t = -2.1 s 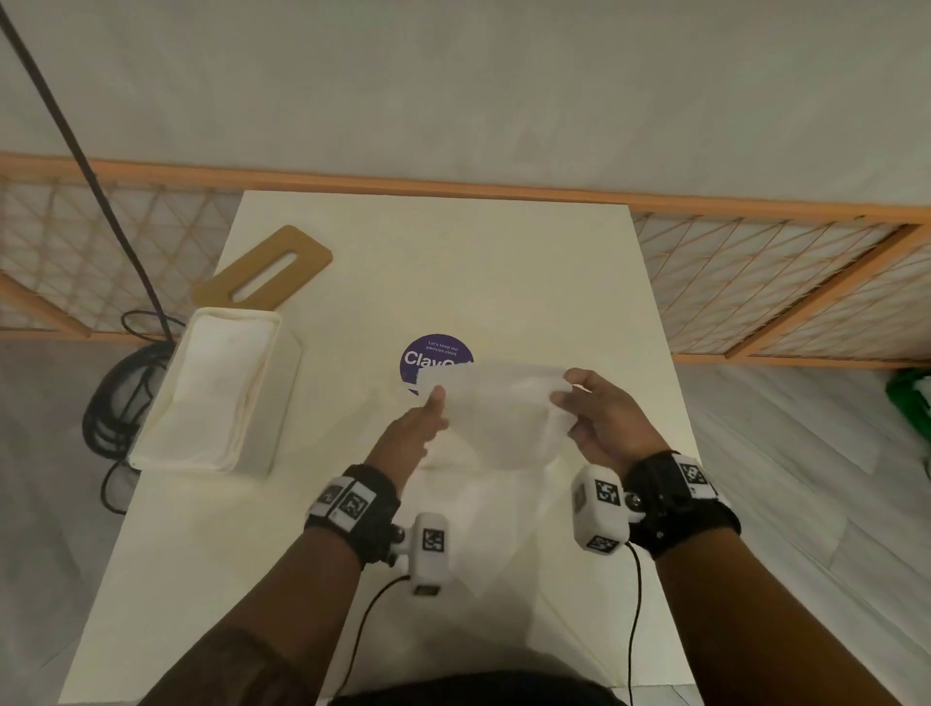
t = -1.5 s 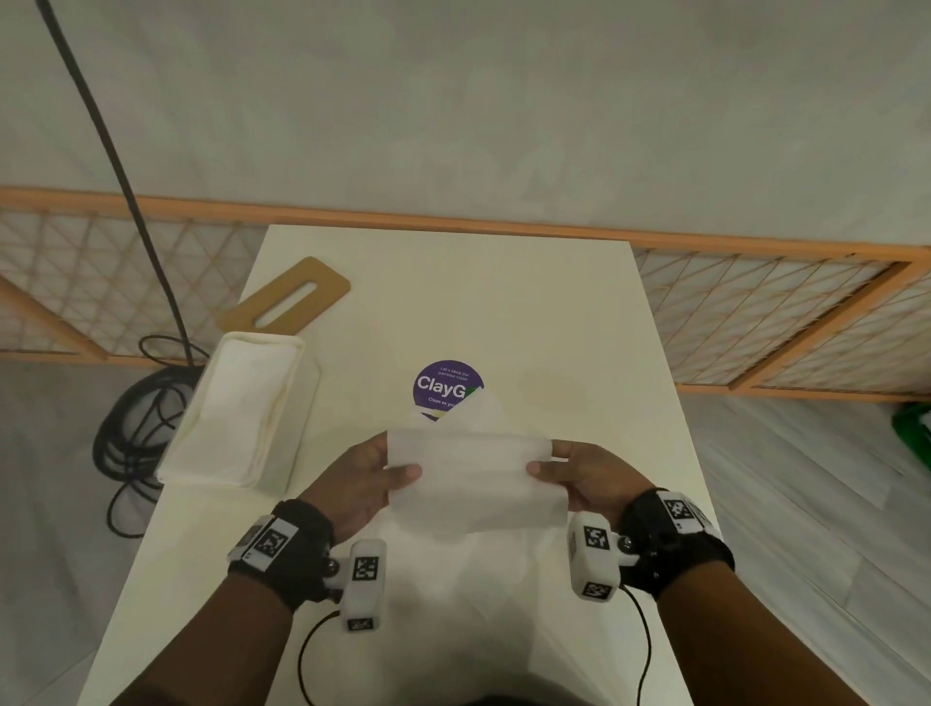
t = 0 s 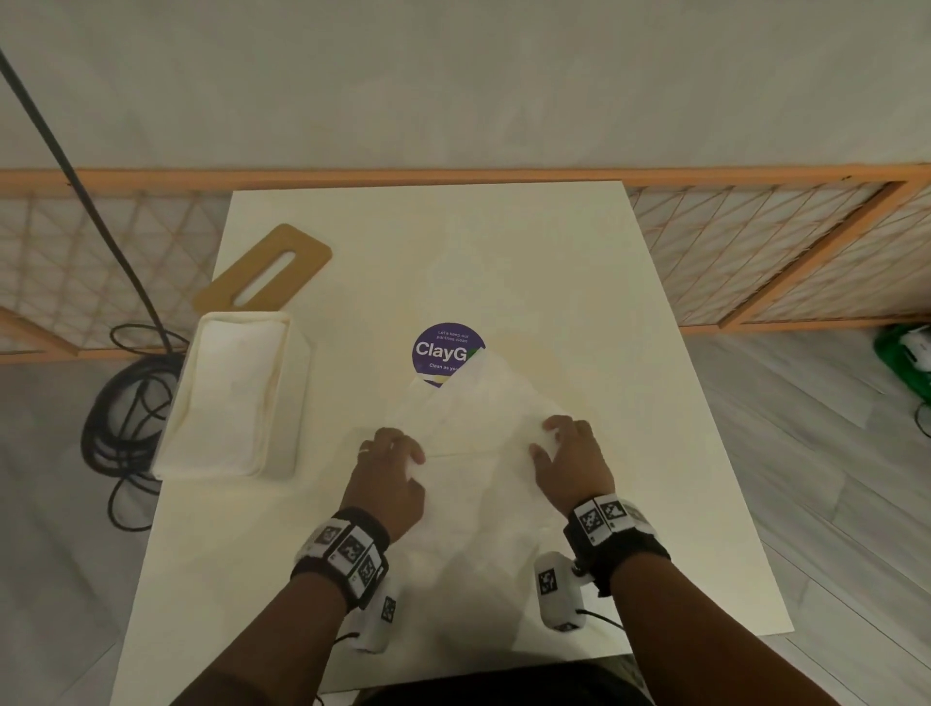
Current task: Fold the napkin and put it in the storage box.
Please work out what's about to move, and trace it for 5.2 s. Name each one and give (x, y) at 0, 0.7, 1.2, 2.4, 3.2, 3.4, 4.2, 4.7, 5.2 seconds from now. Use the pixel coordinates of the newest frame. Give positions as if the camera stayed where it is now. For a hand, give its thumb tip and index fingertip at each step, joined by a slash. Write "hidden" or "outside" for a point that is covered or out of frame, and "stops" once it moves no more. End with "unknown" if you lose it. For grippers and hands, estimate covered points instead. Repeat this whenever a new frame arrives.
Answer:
white paper napkin: (477, 492) (499, 504) (499, 504) hidden hidden hidden hidden hidden hidden
white paper napkin: (483, 405) (485, 406) (520, 397) (484, 435) (479, 523) (473, 513) (490, 509) stops
white paper napkin: hidden hidden hidden hidden (483, 413) (483, 413) (483, 413) (479, 412) (497, 383)
left hand: (412, 484)/(423, 465) (456, 493)/(475, 471) (455, 498)/(477, 473) (416, 441)/(423, 428) (413, 509)/(423, 499) (407, 498)/(419, 489) (462, 497)/(470, 465) (457, 494)/(472, 480) (453, 493)/(467, 479)
right hand: (532, 447)/(544, 425) (531, 424)/(534, 422) (552, 379)/(544, 361) (537, 425)/(524, 415) (540, 507)/(535, 491) (531, 505)/(522, 472) (519, 447)/(543, 422) (535, 422)/(544, 418) (568, 374)/(571, 373)

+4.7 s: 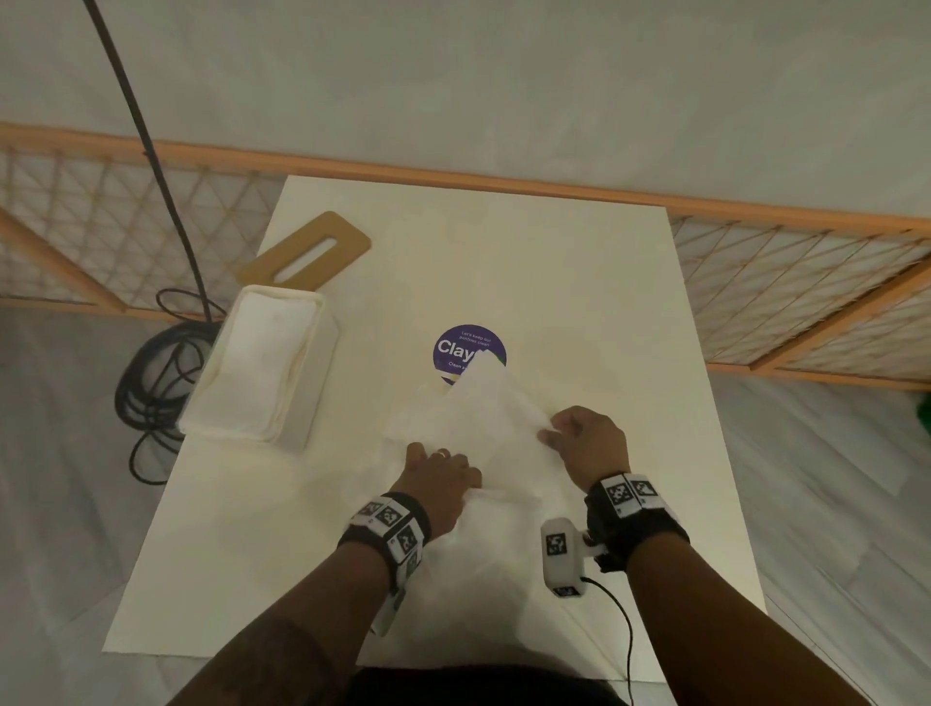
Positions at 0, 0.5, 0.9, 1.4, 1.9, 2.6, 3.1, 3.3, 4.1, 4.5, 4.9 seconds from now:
white paper napkin: (492, 415) (513, 388) (535, 410) (527, 394) (549, 367) (499, 416) (503, 447) (499, 457) (466, 511) (491, 503) (491, 503)
white paper napkin: hidden hidden hidden hidden hidden (556, 384) (556, 384) (556, 384) (556, 384) (556, 384) (533, 385)
left hand: (459, 491)/(476, 480) (455, 489)/(471, 478) (457, 489)/(473, 469) (487, 456)/(472, 432) (506, 394)/(503, 345) (430, 395)/(436, 381) (421, 421)/(432, 420) (400, 437)/(432, 442) (405, 502)/(412, 488) (410, 499)/(416, 485) (422, 465)/(425, 460)
right hand: (545, 432)/(555, 429) (585, 389)/(588, 388) (589, 428)/(603, 429) (595, 405)/(594, 402) (589, 368)/(567, 369) (552, 409)/(544, 397) (557, 428)/(546, 423) (570, 438)/(551, 431) (522, 507)/(516, 495) (528, 457)/(535, 463) (557, 405)/(580, 389)

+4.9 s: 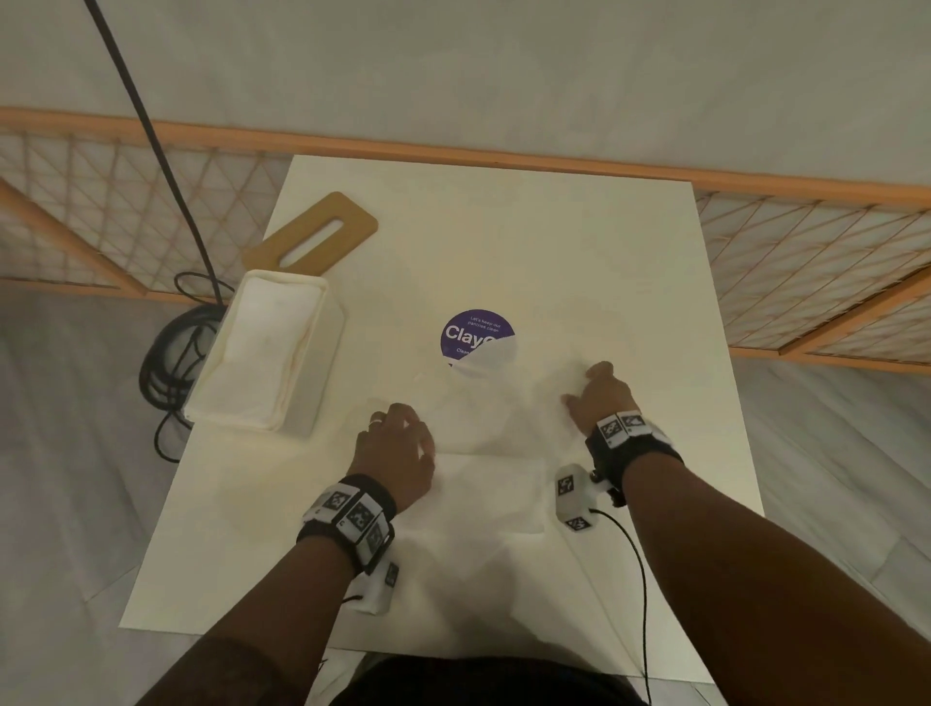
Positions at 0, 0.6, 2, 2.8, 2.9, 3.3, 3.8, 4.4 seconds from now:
white paper napkin: (535, 378) (587, 404) (485, 453) (470, 495) (472, 496) (493, 493) stops
white paper napkin: hidden hidden hidden (477, 418) (477, 418) (477, 418) (489, 417) (518, 381)
left hand: (426, 455)/(429, 449) (514, 400)/(509, 341) (391, 413)/(411, 420) (407, 487)/(415, 473) (408, 493)/(414, 480) (469, 502)/(479, 447) (467, 480)/(484, 460) (466, 492)/(476, 458)
right hand: (568, 394)/(592, 378) (579, 395)/(555, 391) (577, 434)/(554, 429) (534, 494)/(524, 484) (537, 495)/(525, 487) (509, 450)/(534, 429) (536, 417)/(543, 419) (585, 363)/(577, 358)

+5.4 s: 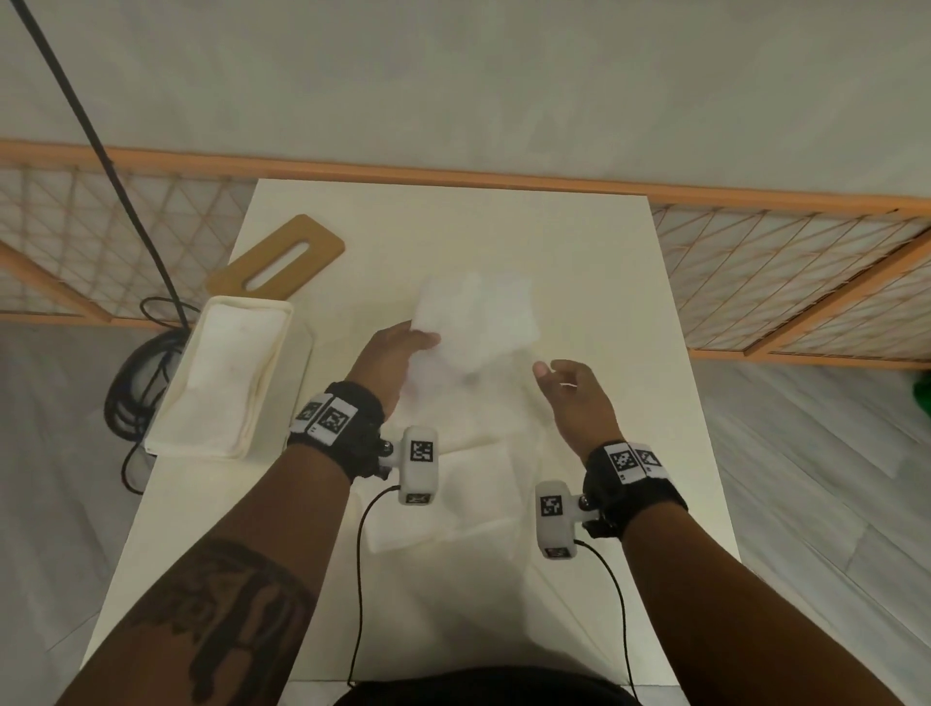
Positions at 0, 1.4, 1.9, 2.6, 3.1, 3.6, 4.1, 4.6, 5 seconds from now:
white paper napkin: (473, 328) (431, 472) (427, 505) hidden hidden hidden hidden hidden hidden
stack of folded white napkins: hidden hidden hidden (448, 503) (456, 491) (452, 478) (448, 452) (441, 462) (429, 500)
left hand: (440, 338)/(445, 337) (377, 444)/(374, 451) (382, 513)/(375, 504) (423, 500)/(423, 464) (431, 491)/(429, 484) (409, 461)/(407, 458) (403, 422)/(396, 424) (382, 429)/(390, 426) (380, 498)/(374, 464)
right hand: (536, 363)/(549, 366) (517, 427)/(492, 438) (498, 485)/(487, 476) (495, 476)/(482, 466) (488, 461)/(490, 448) (514, 451)/(509, 447) (510, 428)/(510, 418) (494, 441)/(486, 434) (483, 490)/(479, 455)

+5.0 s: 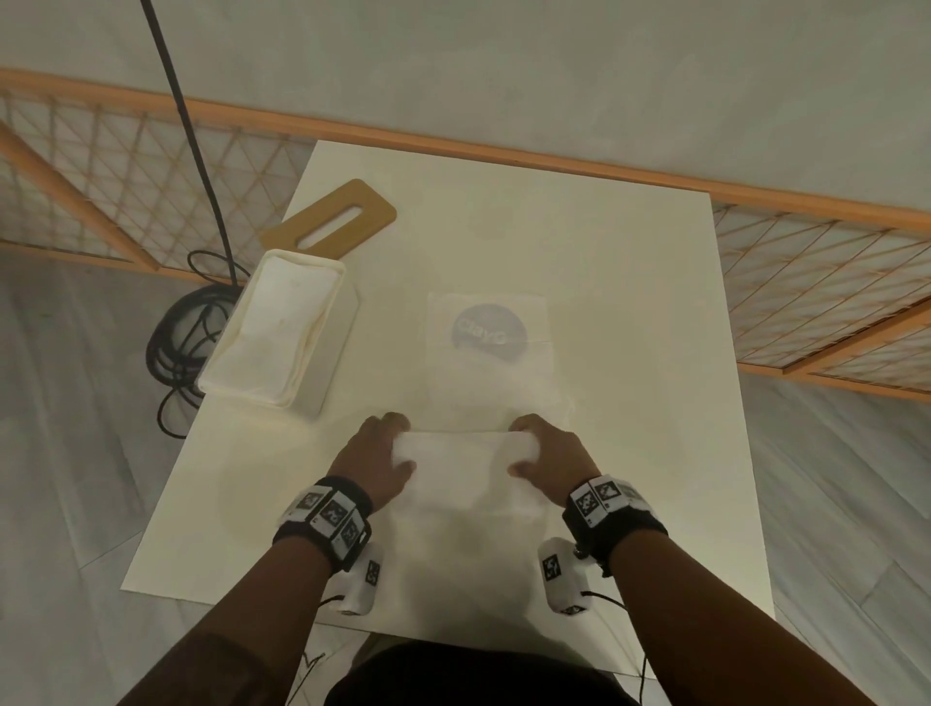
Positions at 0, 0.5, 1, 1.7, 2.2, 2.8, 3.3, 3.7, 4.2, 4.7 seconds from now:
white paper napkin: (487, 408) (487, 408) (487, 408) (500, 430) (516, 433) (565, 412) (516, 391) (492, 411) (474, 453) (452, 481)
stack of folded white napkins: (465, 469) (474, 481) (483, 481) (483, 494) (470, 499) stops
left hand: (413, 463)/(409, 430) (404, 465)/(420, 459) (445, 470)/(448, 461) (455, 470)/(465, 463) (443, 485)/(459, 466) (495, 405)/(502, 413) (434, 359)/(464, 369) (434, 401)/(436, 412) (392, 435)/(409, 434) (391, 470)/(402, 462)
right hand: (514, 468)/(513, 434) (531, 481)/(514, 463) (523, 477)/(514, 463) (531, 410)/(548, 424) (569, 423)/(574, 411) (596, 431)/(563, 399) (569, 436)/(543, 407) (547, 445)/(527, 427) (550, 442)/(529, 434) (515, 475)/(503, 468)

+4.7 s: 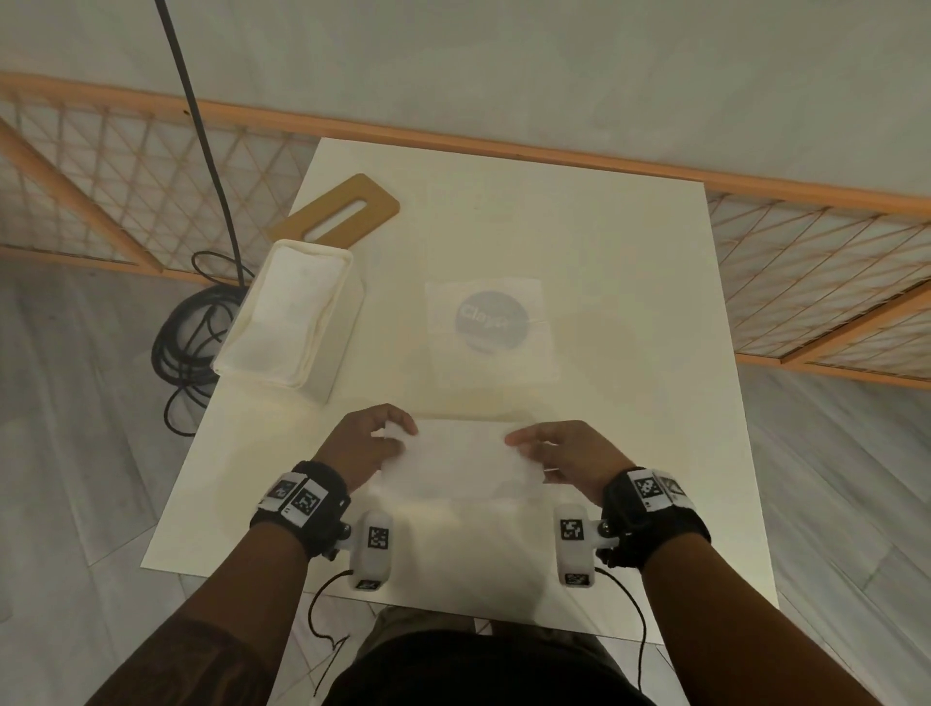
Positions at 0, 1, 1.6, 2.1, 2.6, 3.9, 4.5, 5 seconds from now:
white paper napkin: (490, 330) (489, 344) (494, 371) (484, 363) (481, 397) hidden hidden hidden
stack of folded white napkins: (479, 468) (479, 468) (479, 468) (479, 468) (479, 468) (473, 458) (475, 434) (486, 426)
left hand: (401, 447)/(412, 439) (429, 380)/(423, 395) (448, 358)/(469, 350) (439, 369)/(437, 357) (417, 376)/(426, 370) (438, 446)/(443, 413) (484, 422)/(463, 406) (489, 433)/(473, 406)
right hand: (520, 449)/(508, 443) (516, 400)/(510, 404) (521, 366)/(547, 371) (542, 369)/(535, 369) (528, 396)/(519, 382) (509, 467)/(507, 430) (529, 382)/(498, 417) (490, 413)/(517, 394)

